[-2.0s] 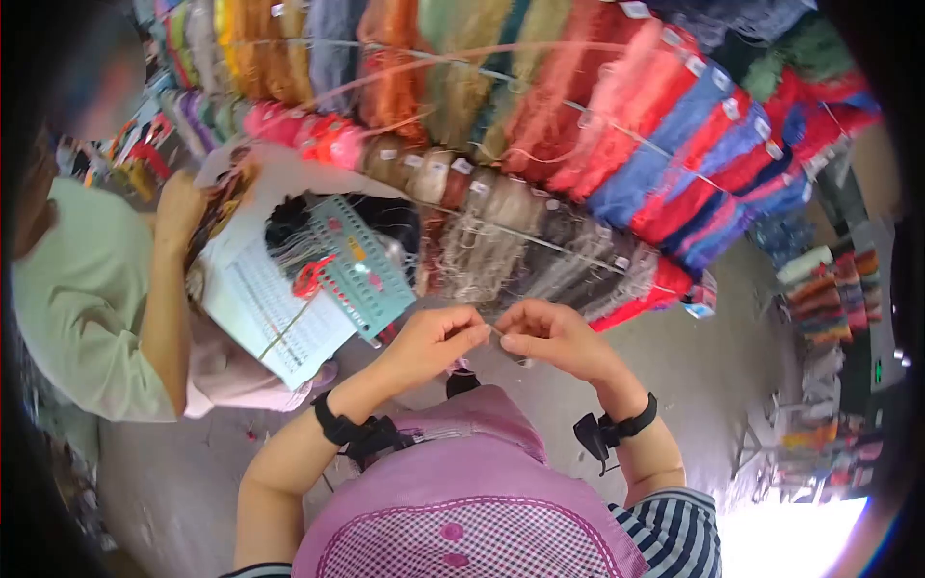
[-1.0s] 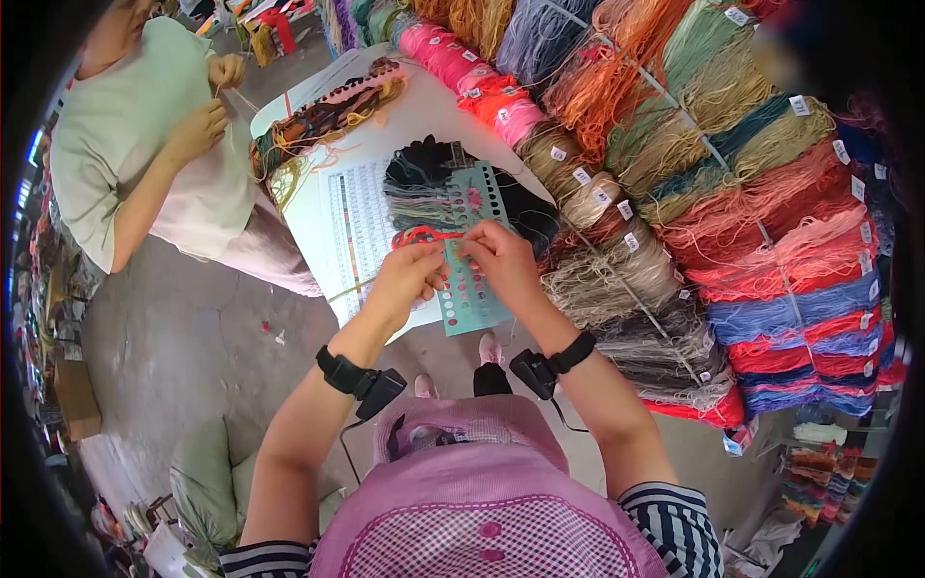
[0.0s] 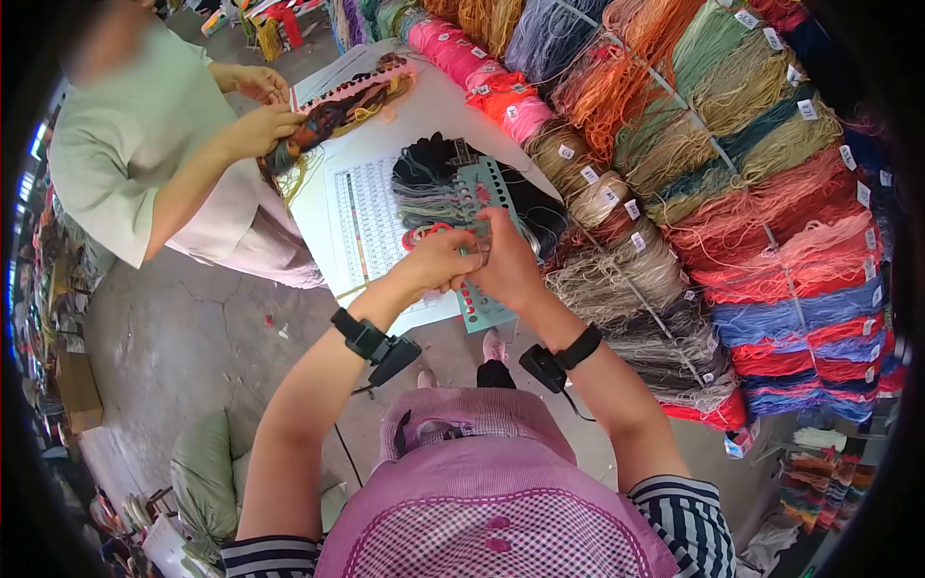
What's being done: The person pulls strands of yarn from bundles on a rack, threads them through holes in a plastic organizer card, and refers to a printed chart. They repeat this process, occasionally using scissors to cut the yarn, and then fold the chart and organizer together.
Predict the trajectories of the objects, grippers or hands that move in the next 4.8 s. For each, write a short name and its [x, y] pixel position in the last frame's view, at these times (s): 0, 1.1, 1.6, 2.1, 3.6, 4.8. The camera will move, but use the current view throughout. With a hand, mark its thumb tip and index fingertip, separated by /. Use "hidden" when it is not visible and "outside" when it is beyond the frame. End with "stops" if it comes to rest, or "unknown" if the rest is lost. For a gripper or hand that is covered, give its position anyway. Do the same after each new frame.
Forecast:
tan yarn strand: [474, 254] [567, 226] [565, 229] [436, 257] [491, 244] [360, 261]
left hand: [482, 260]/[479, 267] [548, 152]/[540, 144] [558, 207]/[559, 208] [421, 252]/[427, 250] [487, 243]/[492, 244] [245, 280]/[239, 266]
right hand: [464, 260]/[481, 221] [583, 314]/[584, 306] [582, 243]/[573, 237] [606, 441]/[613, 445] [494, 253]/[500, 238] [499, 259]/[503, 226]

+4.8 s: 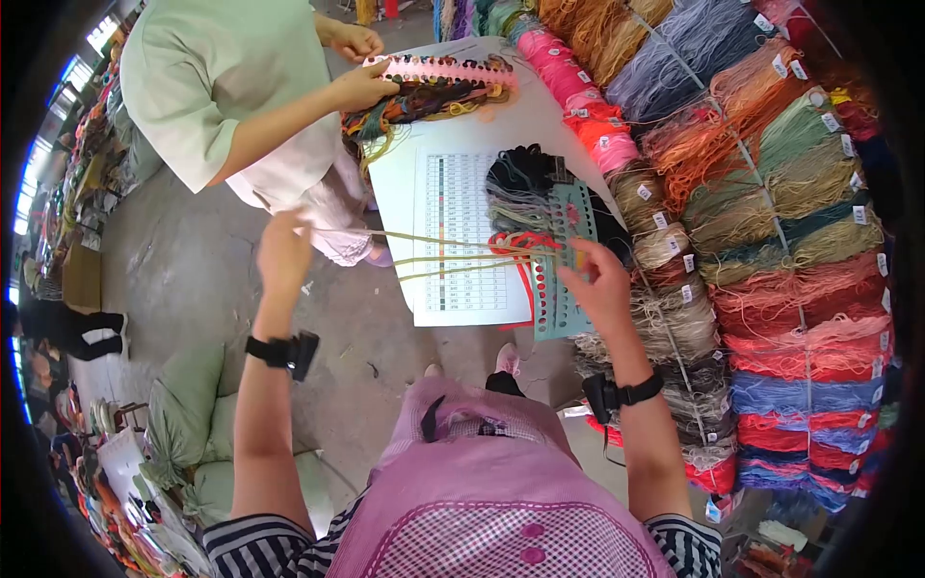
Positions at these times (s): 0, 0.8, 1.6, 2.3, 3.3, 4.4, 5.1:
tan yarn strand: [426, 240] [462, 252] stops
dark gray yarn strand: hidden hidden hidden [713, 439] [672, 463] [655, 491] [662, 535]
left hand: [306, 224]/[302, 209] [456, 254]/[459, 218] [640, 425]/[648, 412] [709, 433]/[716, 428] [675, 452]/[675, 446] [643, 485]/[645, 480] [642, 533]/[627, 536]
right hand: [565, 275]/[575, 246] [568, 287]/[572, 282] [654, 435]/[653, 430] [690, 470]/[709, 454] [700, 505]/[694, 507] [672, 503]/[668, 495] [676, 544]/[666, 540]

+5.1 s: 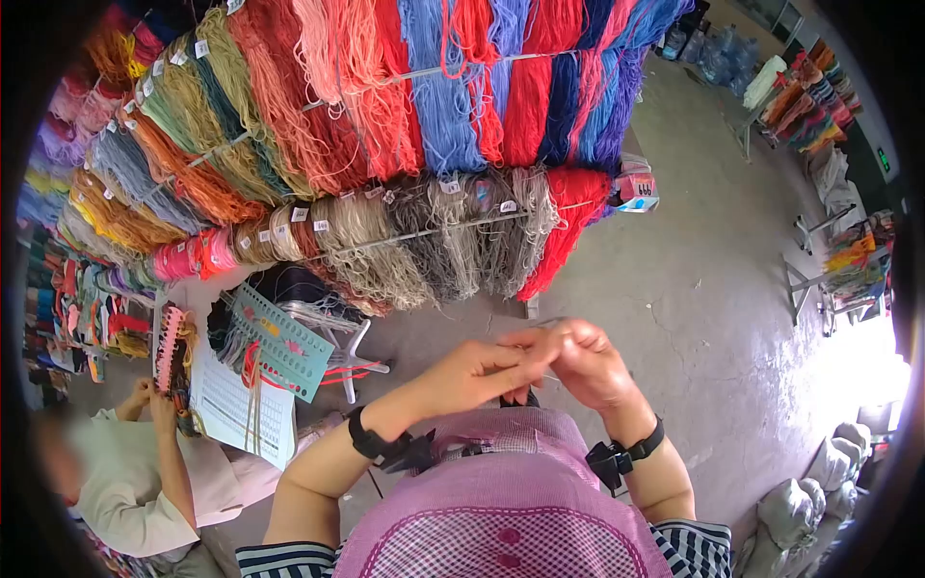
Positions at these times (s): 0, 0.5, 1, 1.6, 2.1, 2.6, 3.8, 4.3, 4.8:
teal perforated organizer card: [280, 342] [280, 342] [280, 342] [280, 342] [280, 342] [280, 342] [274, 351] [267, 352] [266, 360]
dark gray yarn strand: [549, 347] [647, 361] [582, 307] [516, 347] [541, 351] [507, 405] [270, 379] [263, 390] [262, 404]
left hand: [529, 374]/[534, 387] [475, 180]/[475, 174] [480, 219]/[486, 226] [501, 331]/[521, 342] [431, 312]/[462, 329] [342, 476]/[348, 487] [267, 381]/[270, 380] [246, 386]/[257, 394] [242, 394]/[248, 385]
right hand: [564, 339]/[545, 352] [713, 381]/[710, 390] [667, 362]/[667, 363] [526, 353]/[510, 357] [591, 331]/[568, 333] [677, 277]/[688, 284] [303, 366]/[277, 371] [259, 375]/[259, 366] [261, 391]/[259, 370]

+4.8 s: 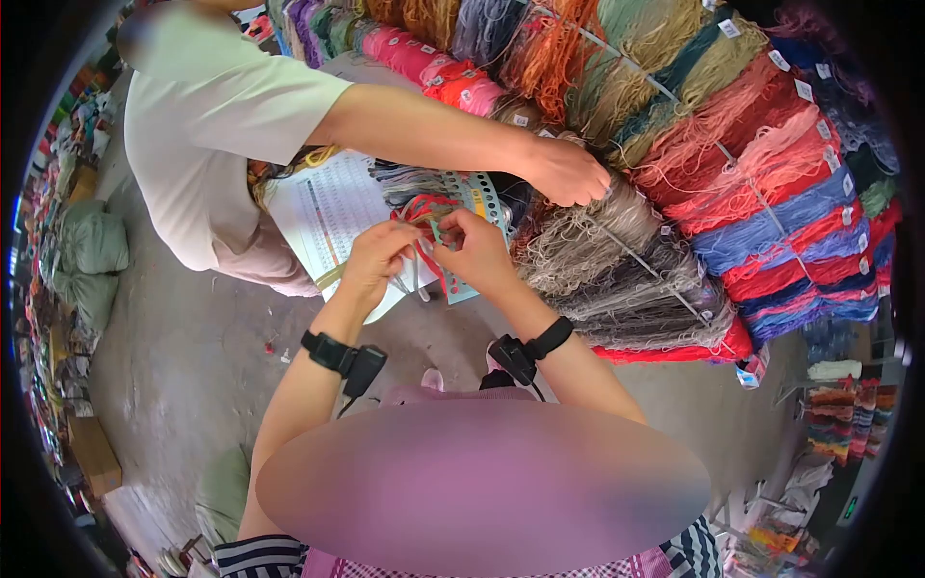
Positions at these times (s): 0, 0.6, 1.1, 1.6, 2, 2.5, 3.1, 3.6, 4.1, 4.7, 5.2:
dark gray yarn strand: [418, 260] [340, 243] [419, 310] [441, 332] [438, 242] [448, 230] [428, 237] [448, 228] [346, 251] stops
left hand: [412, 233]/[420, 231] [234, 253]/[235, 263] [401, 301]/[440, 285] [390, 252]/[402, 260] [423, 224]/[432, 227] [443, 222]/[448, 221] [410, 225]/[417, 225] [446, 233]/[443, 235] [263, 285]/[328, 275] [438, 240]/[452, 235] [459, 223]/[467, 229]
right hand: [430, 249]/[445, 229] [432, 247]/[440, 216] [427, 321]/[412, 312] [610, 304]/[598, 305] [480, 232]/[481, 227] [452, 236]/[464, 222] [448, 241]/[462, 226] [450, 243]/[455, 205] [417, 279]/[416, 257] [606, 256]/[606, 255] [473, 236]/[478, 225]

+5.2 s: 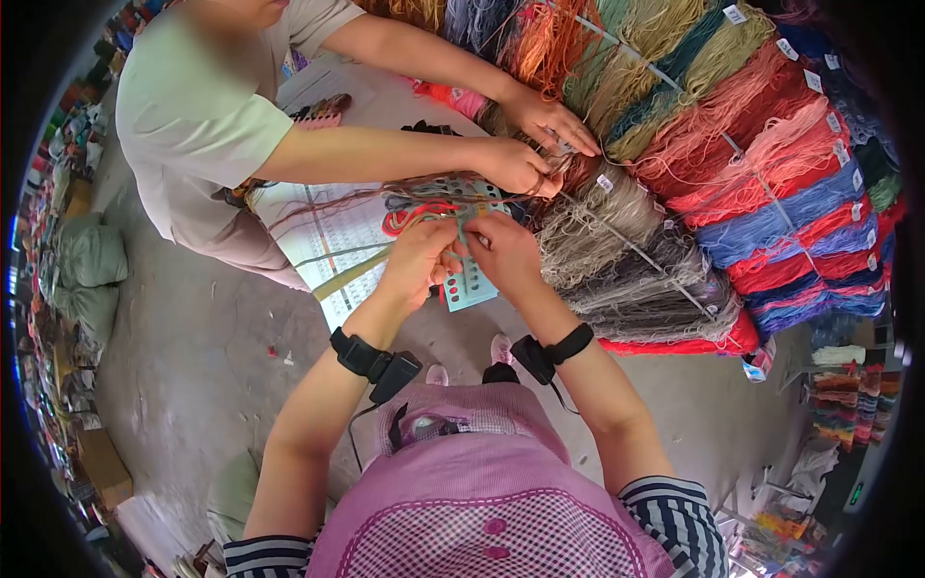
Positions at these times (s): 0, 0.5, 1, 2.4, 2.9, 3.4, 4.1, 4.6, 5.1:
light gray yarn strand: hidden hidden hidden hidden hidden hidden [686, 296] [689, 335] [637, 446]
left hand: [454, 226]/[463, 231] [461, 234]/[465, 235] [422, 228]/[434, 222] [554, 380]/[555, 373] [685, 287]/[687, 281] [684, 275]/[682, 271] [687, 283]/[688, 278] [685, 348]/[686, 346] [575, 313]/[578, 309]
right hand: [470, 237]/[475, 226] [460, 250]/[475, 230] [469, 250]/[475, 232] [644, 379]/[647, 373] [690, 408]/[692, 403] [673, 385]/[674, 379] [706, 324]/[699, 323] [695, 338]/[691, 333] [635, 515]/[637, 517]

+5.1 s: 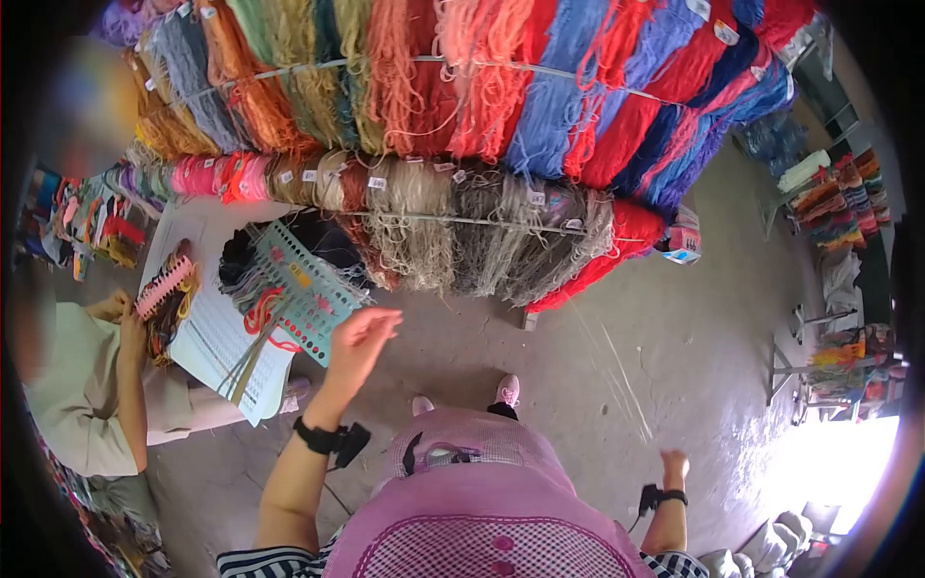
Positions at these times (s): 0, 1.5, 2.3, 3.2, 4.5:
teal perforated organizer card: [305, 292] [291, 276] [295, 279] stops
light gray yarn strand: [624, 383] [248, 327] [246, 320] [219, 373] [247, 339]
left hand: [393, 323]/[400, 316] [233, 334]/[243, 326] [231, 350]/[247, 340] [164, 413]/[170, 421] [245, 348]/[244, 339]
right hand: [659, 451]/[664, 450] [266, 333]/[270, 311] [272, 337]/[259, 296] [270, 336]/[252, 312] [287, 360]/[256, 305]

